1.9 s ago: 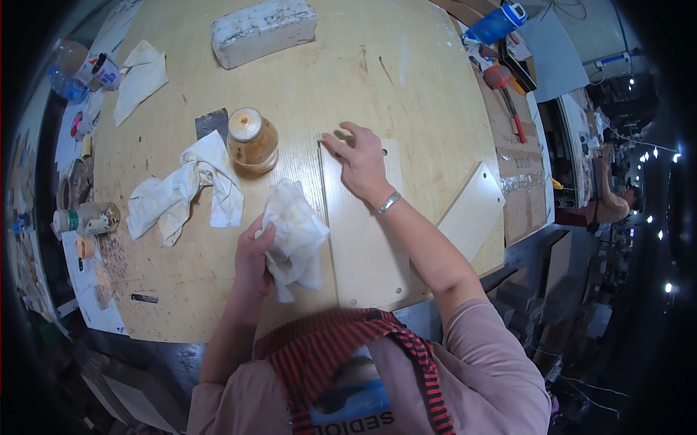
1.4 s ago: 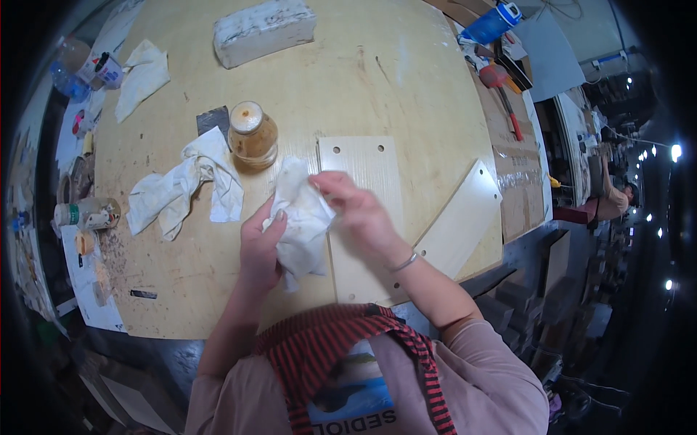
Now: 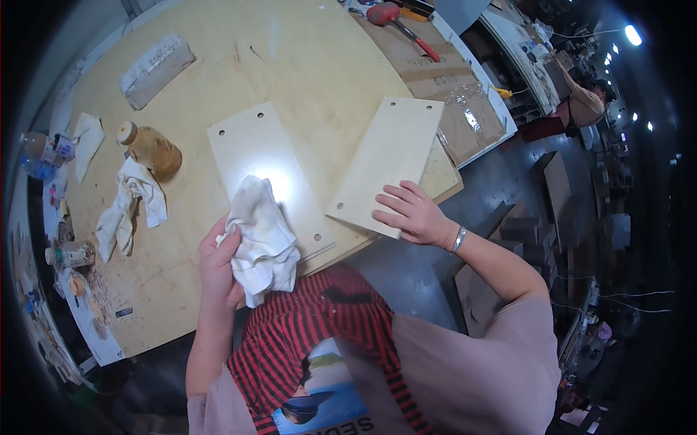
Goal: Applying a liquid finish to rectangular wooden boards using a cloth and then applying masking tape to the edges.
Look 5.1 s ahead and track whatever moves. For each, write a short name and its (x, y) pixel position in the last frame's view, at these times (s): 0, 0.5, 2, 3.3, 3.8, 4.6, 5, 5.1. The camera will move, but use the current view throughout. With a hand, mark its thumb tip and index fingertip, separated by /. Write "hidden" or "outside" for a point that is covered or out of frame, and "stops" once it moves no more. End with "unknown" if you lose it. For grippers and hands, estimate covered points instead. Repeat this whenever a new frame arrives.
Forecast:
white wiping cloth: (261, 240) (314, 146) (232, 125) (252, 303) (254, 299) (151, 220) (200, 216) (201, 211)
pale wooden board with corner holes: (387, 163) (379, 150) (408, 96) (391, 170) (382, 169) stops
stack of two pale wooden boards: (268, 183) (268, 183) (268, 183) (268, 183) (266, 195) (249, 187) (220, 176) (215, 178)
left hand: (239, 227)/(246, 206) (321, 188)/(323, 143) (237, 117)/(240, 102) (259, 272)/(257, 261) (261, 270)/(263, 261) (214, 269)/(203, 234) (230, 249)/(236, 221) (235, 250)/(240, 226)
right hand: (397, 223)/(377, 211) (387, 152)/(380, 142) (413, 145)/(415, 132) (423, 170)/(422, 162) (318, 227)/(329, 228) (267, 171)/(254, 174) (269, 163)/(243, 166) (269, 166)/(240, 169)

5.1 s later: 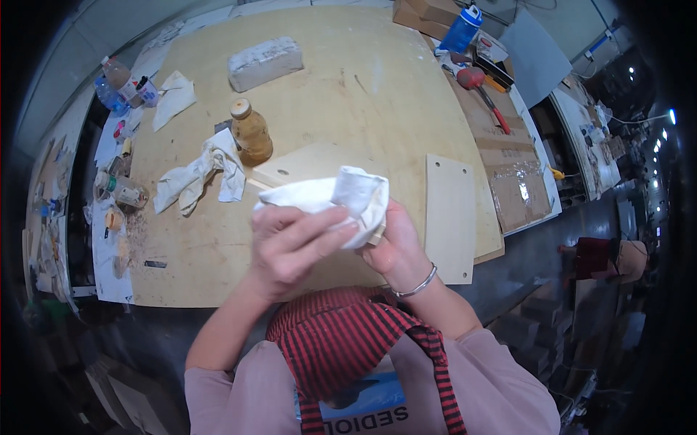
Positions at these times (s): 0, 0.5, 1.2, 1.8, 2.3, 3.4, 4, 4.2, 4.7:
white wiping cloth: (327, 201) (352, 179) (334, 140) (350, 185) (254, 227) (291, 229) stops
stack of two pale wooden boards: (314, 179) (328, 191) (338, 167) (319, 168) (347, 156) (361, 141) (355, 142) stops
plastic bottle of amber liquid: (251, 134) (251, 134) (251, 134) (251, 134) (251, 134) (256, 156) (236, 200) stops
left hand: (328, 243)/(347, 225) (322, 194)/(354, 162) (323, 180)/(355, 152) (369, 200)/(391, 189) (242, 209)/(250, 203) (251, 180)/(238, 147) (223, 221)/(235, 194) (227, 224)/(240, 196) (222, 225)/(230, 199)
right hand: (370, 186)/(343, 180) (397, 213)/(396, 195) (351, 201)/(360, 172) (348, 211)/(361, 180) (366, 187)/(378, 162) (381, 170)/(395, 148) (378, 166)/(386, 145) stops

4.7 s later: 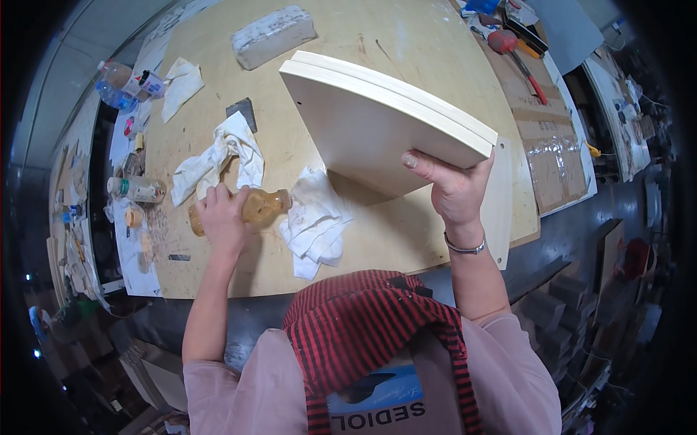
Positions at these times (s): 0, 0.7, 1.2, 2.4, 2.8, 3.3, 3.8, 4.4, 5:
white wiping cloth: (316, 222) (316, 222) (303, 212) (335, 156) (239, 174) (298, 170) (178, 152) (307, 16) (470, 99)
stack of two pale wooden boards: (381, 128) (380, 129) (376, 130) (358, 188) (331, 187) (337, 195) (348, 157) (378, 127) (364, 102)
plastic bottle of amber liquid: (244, 209) (263, 112) (283, 95) stops
left hand: (241, 216)/(248, 189) (275, 143)/(257, 127) (286, 198)/(279, 186) (282, 198)/(315, 138) (230, 187)/(244, 139) (280, 211)/(312, 164) (194, 154)/(204, 103) (306, 119)/(328, 75) (442, 192)/(482, 143)
right hand: (405, 158)/(415, 132) (405, 164)/(419, 136) (397, 171)/(411, 141) (371, 211)/(380, 178) (368, 220)/(375, 183) (367, 224)/(371, 190) (381, 201)/(387, 168) (394, 164)/(406, 137) (416, 143)/(414, 136)

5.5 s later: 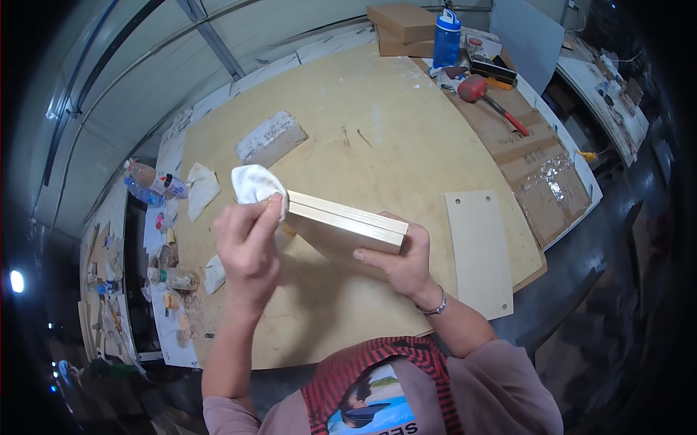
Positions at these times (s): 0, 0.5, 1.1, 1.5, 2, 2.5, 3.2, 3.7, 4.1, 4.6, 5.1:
white wiping cloth: (259, 190) (293, 222) (252, 221) (265, 252) (213, 267) (264, 273) (228, 289) (226, 305) (291, 264) (282, 233) (273, 248)
stack of two pale wooden boards: (341, 226) (347, 230) (334, 245) (330, 267) (316, 272) (325, 279) (319, 297) (321, 304) (334, 255) (341, 250) (345, 252)
left hand: (297, 235)/(296, 202) (322, 258)/(332, 224) (284, 249)/(300, 226) (281, 269)/(294, 243) (266, 273)/(276, 254) (265, 274)/(280, 263) (257, 274)/(264, 264) (259, 286)/(263, 271) (323, 286)/(340, 258) (317, 263)/(325, 234) (296, 253)/(318, 223)
right hand: (359, 252)/(362, 233) (355, 257)/(360, 237) (349, 274)/(353, 249) (346, 288)/(345, 260) (345, 293)/(341, 269) (347, 297)/(342, 270) (344, 310)/(341, 284) (344, 315)/(339, 289) (354, 280)/(356, 253) (351, 272)/(354, 245) (351, 276)/(355, 251)

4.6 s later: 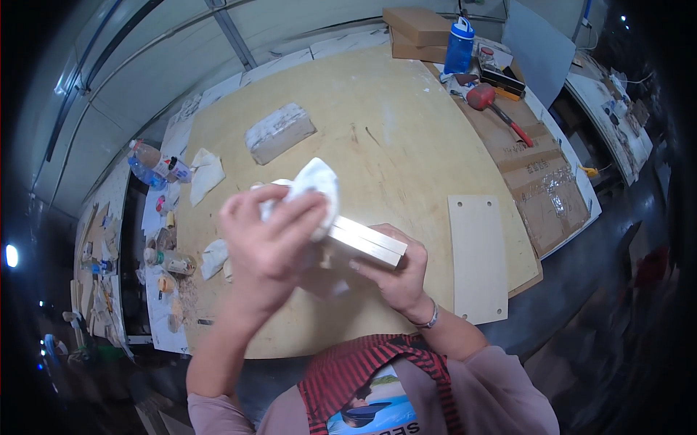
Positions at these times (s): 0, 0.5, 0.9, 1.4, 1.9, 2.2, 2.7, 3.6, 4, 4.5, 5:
white wiping cloth: (311, 198) (308, 210) (302, 202) (291, 220) (273, 246) (294, 282) stops
stack of two pale wooden boards: (348, 237) (350, 242) (355, 231) (380, 232) (346, 238) (312, 287) (304, 318) (361, 319) (361, 322) (378, 326) (385, 314)
left hand: (326, 246)/(337, 217) (305, 236)/(330, 207) (314, 218)/(321, 194) (360, 231)/(365, 208) (268, 221)/(276, 214) (270, 263)/(272, 249) (263, 283)/(273, 273) (309, 302)/(318, 292) (309, 300)/(334, 299) (329, 310)/(344, 309) (338, 312)/(354, 292)
right hand: (356, 260)/(362, 234) (356, 265)/(363, 240) (363, 255)/(378, 229) (396, 237)/(407, 208) (378, 259)/(402, 224) (350, 299)/(349, 274) (351, 321)/(345, 295) (401, 328)/(382, 310) (400, 335)/(383, 319) (410, 344)/(397, 322) (409, 346)/(397, 330)

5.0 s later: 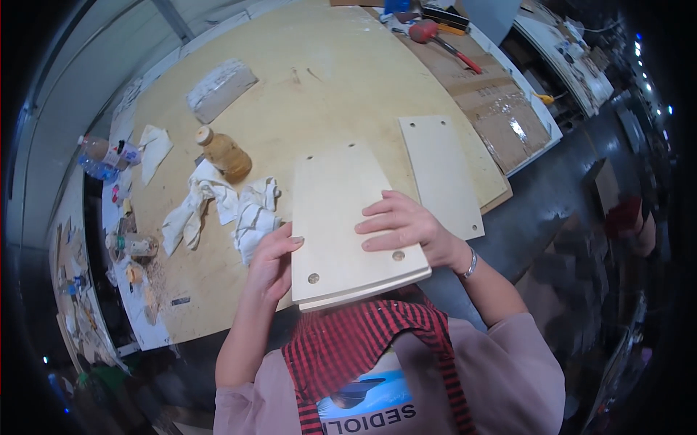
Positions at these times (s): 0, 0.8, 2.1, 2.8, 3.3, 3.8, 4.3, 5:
white wiping cloth: (257, 217) (257, 217) (200, 283) (197, 255) (197, 282) (197, 271) (213, 285) (220, 302)
stack of two pale wooden boards: (348, 223) (341, 215) (323, 229) stops
left hand: (301, 241)/(315, 220) (278, 241)/(281, 236) (175, 265)/(179, 263) (154, 255)/(157, 247) (184, 268)/(186, 262) (216, 290)/(221, 296) (247, 320)/(250, 326) (132, 319)/(139, 319)
right hand: (386, 264)/(368, 247) (383, 268)/(363, 264) (236, 209)/(236, 207) (243, 206)/(224, 182) (187, 255)/(192, 258) (224, 297)/(234, 291) (262, 326)/(265, 324) (260, 284)/(256, 282)

